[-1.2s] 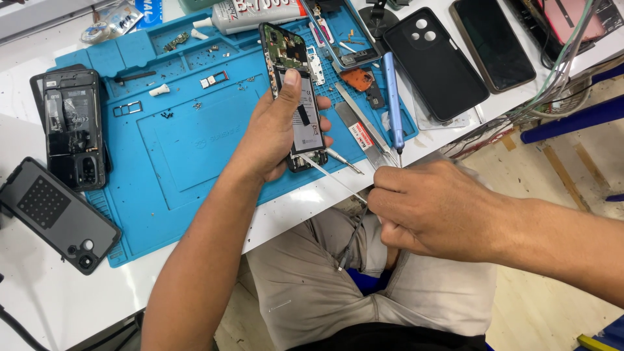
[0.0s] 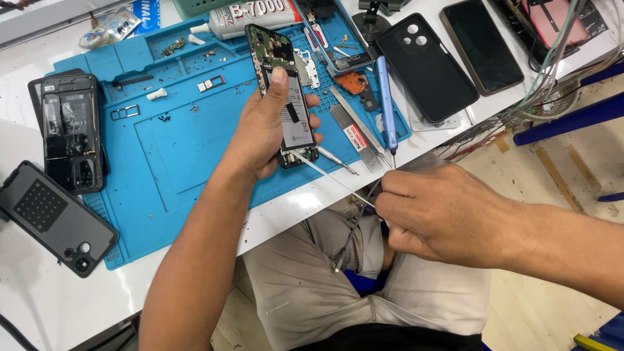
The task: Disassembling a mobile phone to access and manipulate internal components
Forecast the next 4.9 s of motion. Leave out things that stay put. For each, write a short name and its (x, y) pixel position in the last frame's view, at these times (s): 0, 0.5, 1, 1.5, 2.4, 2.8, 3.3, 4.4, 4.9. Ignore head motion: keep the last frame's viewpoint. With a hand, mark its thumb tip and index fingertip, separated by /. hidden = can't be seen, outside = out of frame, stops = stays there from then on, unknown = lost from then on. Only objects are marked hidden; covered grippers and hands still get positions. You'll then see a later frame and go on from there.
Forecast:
opened smartphone with exposed battery: (284, 96) (282, 96) (279, 95) (278, 94) (275, 94) (272, 93) (270, 91) (280, 93) (279, 91)
thin white adhesive pull strip: (332, 178) (334, 180) (336, 179) (336, 178) (336, 178) (337, 178) (337, 176) (327, 148) (303, 149)
left hand: (280, 71)/(301, 82) (277, 69)/(298, 82) (273, 66)/(294, 80) (271, 65)/(295, 78) (267, 63)/(289, 78) (264, 63)/(288, 80) (262, 61)/(281, 78) (270, 66)/(316, 96) (268, 64)/(295, 76)
right hand: (393, 217)/(406, 219) (399, 219)/(411, 222) (403, 219)/(414, 219) (403, 221)/(416, 220) (404, 222)/(418, 222) (407, 222)/(420, 222) (413, 221)/(423, 222) (335, 143)/(345, 157) (294, 145)/(308, 150)

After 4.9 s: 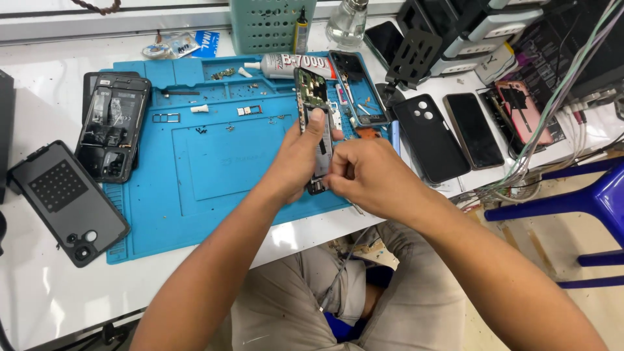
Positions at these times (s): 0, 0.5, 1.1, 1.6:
thin white adhesive pull strip: (342, 180) (320, 178) hidden hidden
right hand: (326, 177)/(338, 182) (322, 180)/(335, 185) (325, 177)/(326, 174) outside

